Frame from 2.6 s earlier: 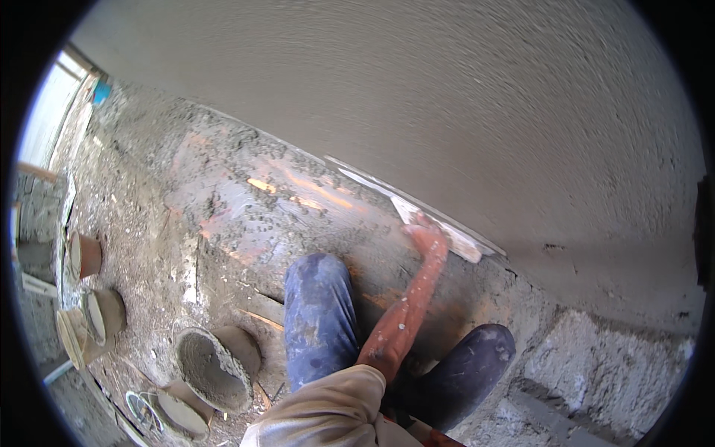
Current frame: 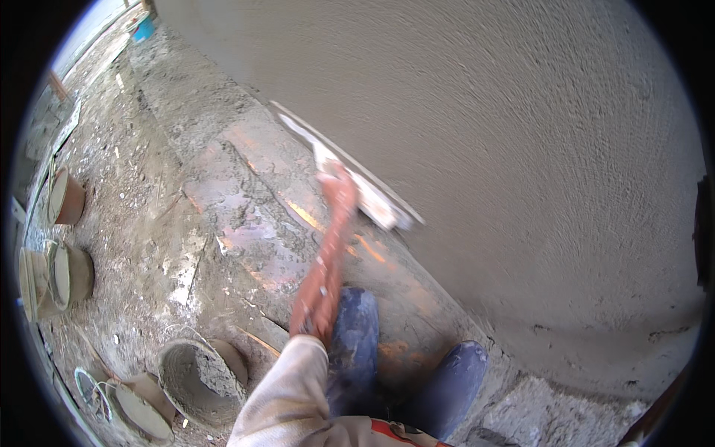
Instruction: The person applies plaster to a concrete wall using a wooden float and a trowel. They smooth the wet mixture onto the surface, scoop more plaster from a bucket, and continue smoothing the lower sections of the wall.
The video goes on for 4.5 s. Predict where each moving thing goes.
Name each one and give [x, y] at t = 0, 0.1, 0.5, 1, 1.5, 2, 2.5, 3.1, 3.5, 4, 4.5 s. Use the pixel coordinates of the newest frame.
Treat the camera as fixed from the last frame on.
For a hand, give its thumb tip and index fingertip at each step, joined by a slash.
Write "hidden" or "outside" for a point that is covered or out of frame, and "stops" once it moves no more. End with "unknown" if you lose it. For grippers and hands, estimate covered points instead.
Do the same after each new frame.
long wooden float: [349, 173] [374, 169] [328, 167] [459, 240] hidden [657, 108] hidden [465, 443] outside outside outside
left hand: [334, 156]/[331, 162] [360, 152]/[346, 156] [318, 149]/[322, 162] [475, 249]/[445, 240] unknown

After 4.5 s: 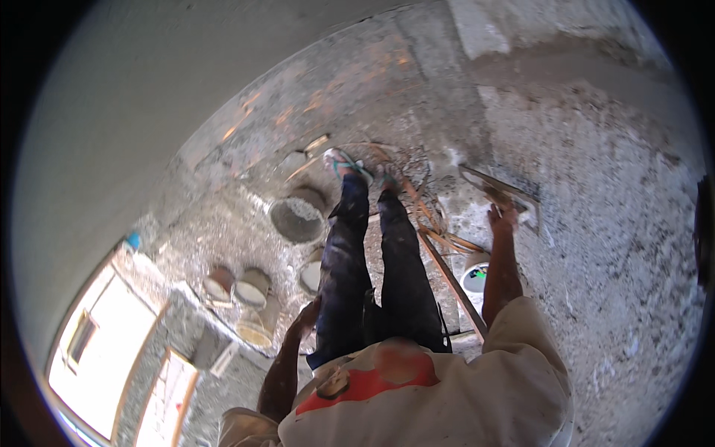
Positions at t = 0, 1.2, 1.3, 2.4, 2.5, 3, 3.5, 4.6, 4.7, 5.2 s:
pointed metal trowel: [301, 155] [301, 155] [301, 155] [301, 155] [302, 144] [320, 151] [318, 134] [384, 238] [372, 240] [319, 275]
oval-rimmed bucket of wet plaster: [312, 274] [312, 274] [312, 274] [312, 274] [312, 274] [312, 274] [312, 274] [259, 261] [254, 247] [247, 229]
left hand: [320, 295]/[332, 300] [338, 333]/[331, 324] [338, 332]/[331, 323] [345, 275]/[349, 274] [343, 270]/[346, 268] [352, 298]/[361, 296] [325, 289]/[310, 296] [252, 284]/[258, 285] [248, 268]/[254, 270] [233, 287]/[232, 285]
right hand: [514, 206]/[509, 202] [378, 253]/[394, 243] [374, 253]/[389, 241] [320, 154]/[315, 146] [323, 135]/[317, 125] [352, 146]/[347, 139] [348, 130]/[338, 127] [413, 253]/[417, 251] [403, 255]/[408, 251] [349, 289]/[350, 278]

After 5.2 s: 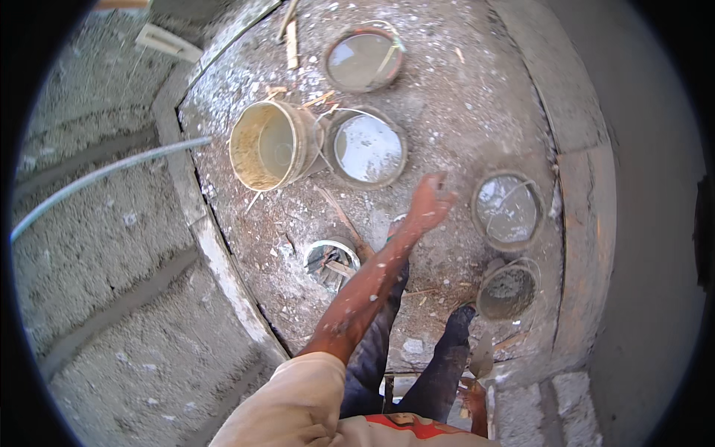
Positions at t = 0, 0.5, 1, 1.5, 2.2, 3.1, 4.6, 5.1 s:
pointed metal trowel: [480, 363] [484, 321] [484, 327] [470, 366] [444, 403] [445, 401] [454, 391] [463, 384]
clear plastic cup: hidden [284, 155] [269, 155] [335, 226] [496, 335] [495, 323] [399, 200] hidden
left hand: [453, 193]/[444, 174] [292, 172]/[295, 166] [268, 165]/[264, 165] [316, 247]/[319, 254] [483, 346]/[484, 339] [483, 336]/[485, 327] [389, 228]/[391, 213] [250, 178]/[244, 155]
right hand: [461, 389]/[465, 380] [473, 362]/[478, 359] [459, 368]/[461, 366] [438, 381]/[436, 379] [408, 406]/[410, 406] [414, 405]/[414, 403] [419, 400]/[423, 397] [430, 395]/[431, 394]

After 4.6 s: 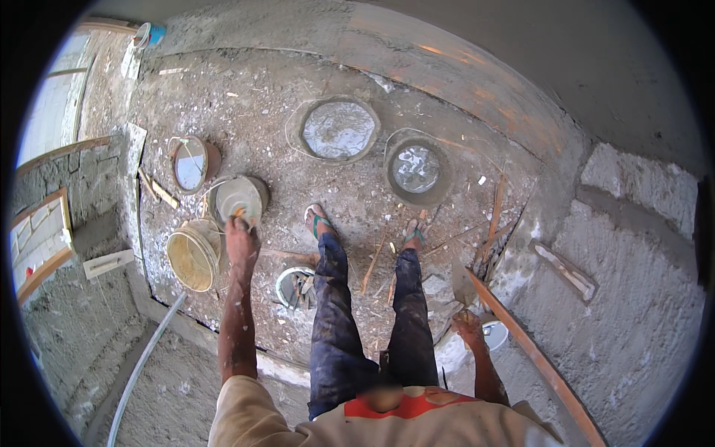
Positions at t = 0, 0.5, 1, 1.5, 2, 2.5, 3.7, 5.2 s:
pointed metal trowel: [463, 288] [445, 275] [479, 250] [512, 231] [478, 169] [482, 142] hidden [509, 169]
dark mortar mixing bucket: [419, 171] [419, 171] [419, 171] [419, 171] [425, 172] hidden [500, 139] [498, 161]
left hand: [252, 228]/[242, 220] [197, 280]/[185, 272] [336, 297]/[322, 283] [395, 195]/[374, 184] [411, 132]/[397, 141] [487, 146]/[477, 153] [498, 121]/[493, 118] [512, 128]/[504, 128]
right hand: [453, 323]/[455, 319] [440, 311]/[446, 309] [470, 286]/[475, 284] [504, 252]/[504, 255] [473, 193]/[471, 190] [478, 155]/[475, 150] [508, 156]/[509, 158] [512, 178]/[516, 177]

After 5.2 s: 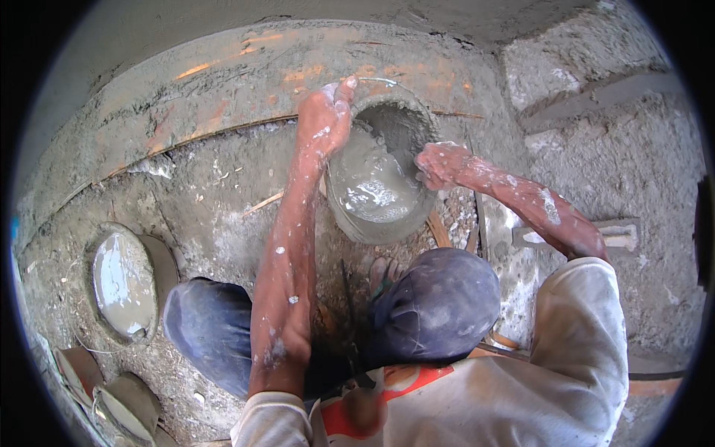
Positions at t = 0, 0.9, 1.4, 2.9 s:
pointed metal trowel: [411, 165] [371, 195] [397, 151] [400, 158]
left hand: [354, 78]/[344, 99] [349, 77]/[341, 95] [337, 75]/[331, 100] [342, 80]/[339, 104]
right hand: [425, 178]/[431, 169] [367, 191]/[369, 207] [423, 179]/[424, 190] [421, 183]/[427, 181]

